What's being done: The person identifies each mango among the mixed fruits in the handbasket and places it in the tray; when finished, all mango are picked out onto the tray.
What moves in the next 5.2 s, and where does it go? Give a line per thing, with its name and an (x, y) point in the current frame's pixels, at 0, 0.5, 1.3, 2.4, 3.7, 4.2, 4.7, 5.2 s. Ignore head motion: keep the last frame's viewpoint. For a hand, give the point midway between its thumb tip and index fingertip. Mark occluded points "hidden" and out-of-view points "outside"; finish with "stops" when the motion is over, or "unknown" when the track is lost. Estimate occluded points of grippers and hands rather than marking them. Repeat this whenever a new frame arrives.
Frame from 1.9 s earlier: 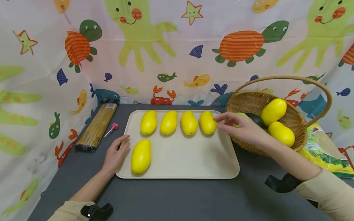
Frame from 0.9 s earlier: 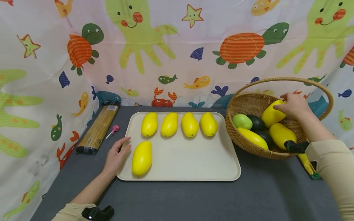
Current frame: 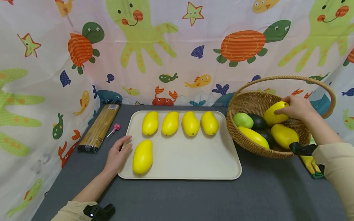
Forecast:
yellow mango: (276, 113) (269, 107) (226, 125) (174, 148) (169, 158) stops
right hand: (280, 106) (271, 101) (229, 125) (175, 150) (177, 160) (218, 134) (246, 128) (250, 136)

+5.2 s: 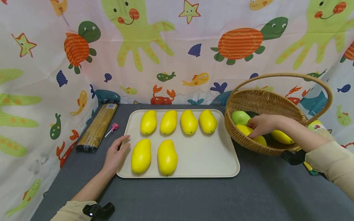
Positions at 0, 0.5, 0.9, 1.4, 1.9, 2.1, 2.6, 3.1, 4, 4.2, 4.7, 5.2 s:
yellow mango: (252, 135) (252, 128) (246, 118) (214, 135) (194, 149) (193, 153) (193, 156) stops
right hand: (248, 135) (249, 125) (249, 113) (220, 129) (199, 139) (198, 143) (194, 144) (193, 144) (193, 142) (195, 140) (207, 136) (247, 116)

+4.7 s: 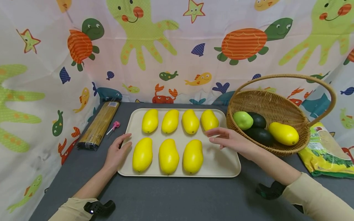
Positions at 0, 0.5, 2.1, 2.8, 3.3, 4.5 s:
yellow mango: (284, 133) (284, 133) (281, 126) (250, 127) (224, 151) hidden
right hand: (209, 136) (250, 117) (273, 121) (251, 121) (226, 143) unknown

